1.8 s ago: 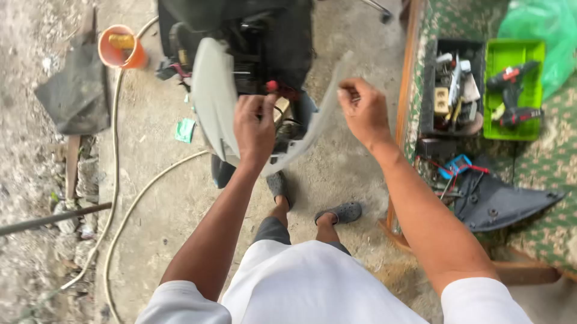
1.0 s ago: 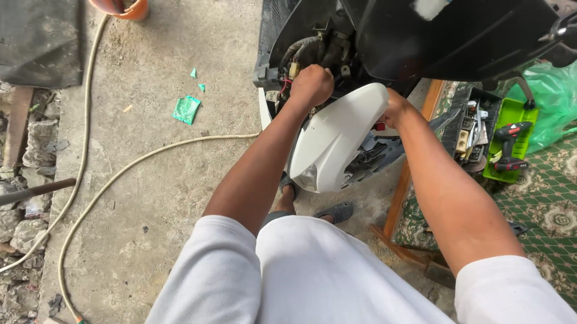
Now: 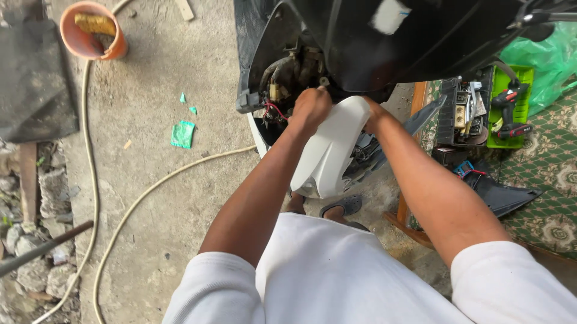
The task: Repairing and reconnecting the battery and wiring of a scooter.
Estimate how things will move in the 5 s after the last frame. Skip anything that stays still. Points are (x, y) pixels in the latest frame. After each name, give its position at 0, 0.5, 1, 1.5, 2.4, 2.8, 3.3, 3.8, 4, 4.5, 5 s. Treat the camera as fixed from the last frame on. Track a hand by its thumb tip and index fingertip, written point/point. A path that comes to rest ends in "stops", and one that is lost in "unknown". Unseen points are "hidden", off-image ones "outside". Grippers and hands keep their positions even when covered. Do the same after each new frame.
black battery with white printed text: hidden (346, 91) (371, 98) (375, 101) (400, 107) (424, 117) (487, 158) (525, 193) (540, 197) (553, 214) (552, 211)
left hand: (325, 88)/(324, 104) (329, 77)/(326, 89) (328, 75)/(336, 80) (321, 84)/(335, 85) (329, 84)/(337, 83) (323, 91)/(320, 86) (411, 129)/(415, 138) (467, 167)/(481, 168) (481, 172)/(495, 175) (533, 171)/(512, 196) (570, 188)/(510, 187)
right hand: (350, 109)/(354, 117) (356, 97)/(358, 108) (370, 89)/(369, 102) (377, 92)/(372, 99) (412, 98)/(399, 96) (437, 110)/(422, 109) (512, 154)/(492, 150) (560, 204)/outside (570, 209)/outside outside/(569, 212) (558, 208)/(536, 199)

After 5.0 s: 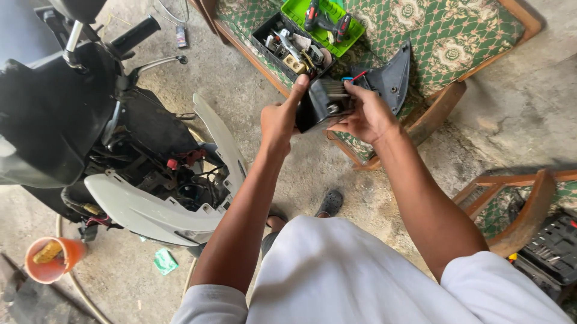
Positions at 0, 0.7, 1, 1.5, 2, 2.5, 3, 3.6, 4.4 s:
black battery with white printed text: (323, 104) (297, 131) (297, 149) (327, 131) (359, 122) (373, 125) (371, 123) (380, 111) (380, 111)
small metal terminal bolts and nuts: hidden hidden hidden (278, 159) (304, 148) (337, 144) (343, 124) (325, 114) (314, 105)
left hand: (300, 83)/(300, 111) (262, 120)/(283, 119) (266, 135)/(287, 137) (277, 146)/(286, 147) (306, 137)/(313, 135) (339, 134)/(346, 136) (345, 114)/(352, 115) (324, 104)/(333, 103) (315, 97)/(320, 95)
right hand: (348, 85)/(334, 94) (320, 116)/(308, 123) (313, 135)/(304, 150) (347, 126)/(333, 137) (372, 124)/(363, 130) (384, 127)/(378, 130) (386, 131)/(372, 136) (354, 104)/(352, 107) (336, 69)/(336, 72)

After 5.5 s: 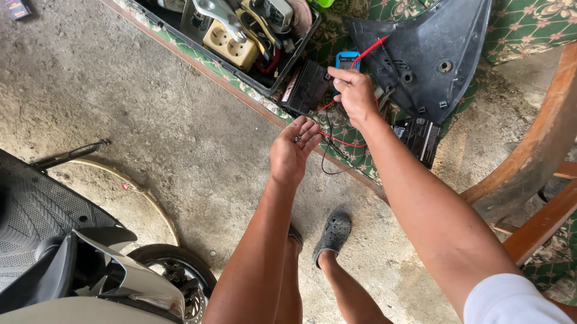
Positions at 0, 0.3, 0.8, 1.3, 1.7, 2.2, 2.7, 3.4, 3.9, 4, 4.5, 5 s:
black battery with red and white label: (305, 86) (305, 86) (305, 86) (305, 86) (305, 86) (305, 86) (305, 86) (304, 99) (304, 103) (304, 104) (291, 128) outside
small metal terminal bolts and nuts: (297, 139) (299, 135) (302, 136) (311, 126) (311, 123) (314, 120) (313, 119) (311, 121) (312, 120) (313, 121) hidden hidden
left hand: (294, 127)/(303, 117) (294, 121)/(305, 114) (280, 117)/(308, 110) (307, 125)/(314, 128) (309, 123)/(314, 126) (310, 118)/(314, 123) (310, 118)/(311, 125) (305, 123)/(306, 127) (309, 120)/(310, 126) (308, 122)/(310, 124) (279, 150)/(286, 151) outside
right hand: (335, 80)/(328, 69) (338, 81)/(332, 67) (303, 138)/(305, 130) (314, 123)/(316, 119) (316, 127)/(313, 121) (318, 123)/(327, 55) (319, 118)/(322, 58) (322, 119)/(312, 65) (323, 117)/(303, 80) (322, 119)/(303, 80) (305, 150)/(288, 101) outside

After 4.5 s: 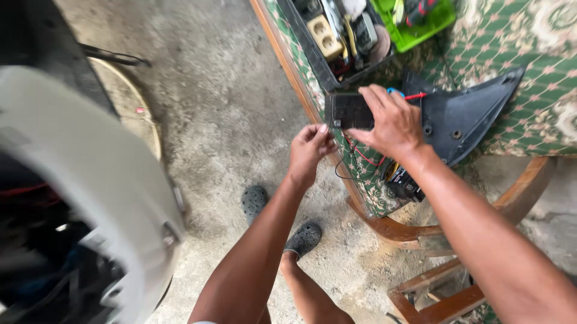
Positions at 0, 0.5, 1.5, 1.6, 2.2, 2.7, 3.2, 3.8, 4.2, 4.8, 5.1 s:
black battery with red and white label: (352, 111) (260, 175) outside outside outside outside outside outside outside outside outside
left hand: (324, 128)/(328, 131) (223, 241)/(187, 212) unknown
right hand: (352, 133)/(363, 88) (243, 251)/(242, 162) unknown

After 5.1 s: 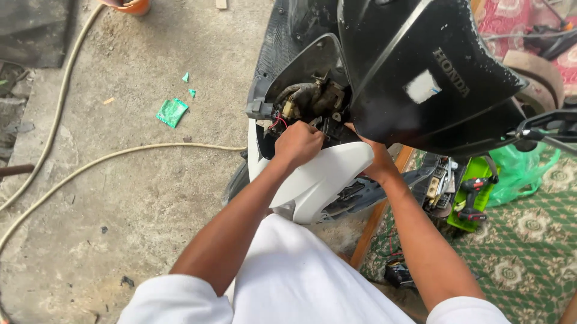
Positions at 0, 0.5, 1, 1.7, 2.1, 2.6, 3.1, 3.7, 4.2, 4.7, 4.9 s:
left hand: (317, 135)/(318, 142) (322, 141)/(317, 152) (321, 136)/(322, 145) (320, 133)/(332, 130) (317, 124)/(329, 122) (312, 127)/(322, 126) (311, 125)/(322, 126) (316, 129)/(324, 124) (317, 132)/(323, 122) stops
right hand: (345, 152)/(348, 123) (349, 157)/(349, 128) (360, 147)/(362, 137) (369, 145)/(366, 147) (363, 138)/(363, 143) (361, 141)/(361, 141) (364, 144)/(360, 143) (362, 137)/(359, 134) (349, 121)/(338, 127) stops

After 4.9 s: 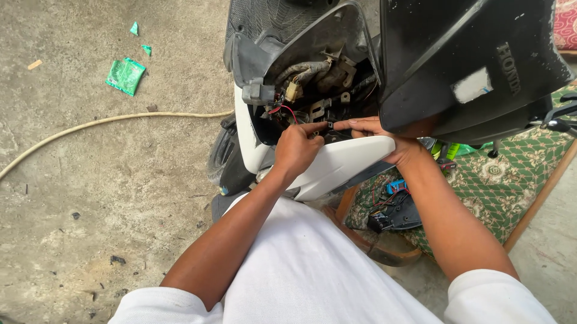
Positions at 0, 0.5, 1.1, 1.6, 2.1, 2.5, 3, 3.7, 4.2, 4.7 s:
black battery with red and white label: (340, 134) (338, 134) (336, 136) (337, 134) (340, 137) (359, 127) (359, 127) (359, 127) hidden hidden
left hand: (319, 139)/(324, 123) (322, 139)/(327, 123) (319, 140)/(321, 128) (321, 140)/(324, 127) (323, 142)/(329, 127) (327, 137)/(329, 132) (322, 121)/(322, 121) (316, 147)/(314, 129) (310, 166)/(300, 141) (290, 167)/(290, 140)
right hand: (352, 123)/(336, 126) (350, 126)/(336, 127) (352, 127)/(338, 128) (352, 127)/(338, 127) (360, 129)/(345, 130) (394, 147)/(388, 149) (380, 139)/(373, 132) (360, 118)/(351, 109) (376, 118)/(370, 108) (315, 200)/(317, 192)

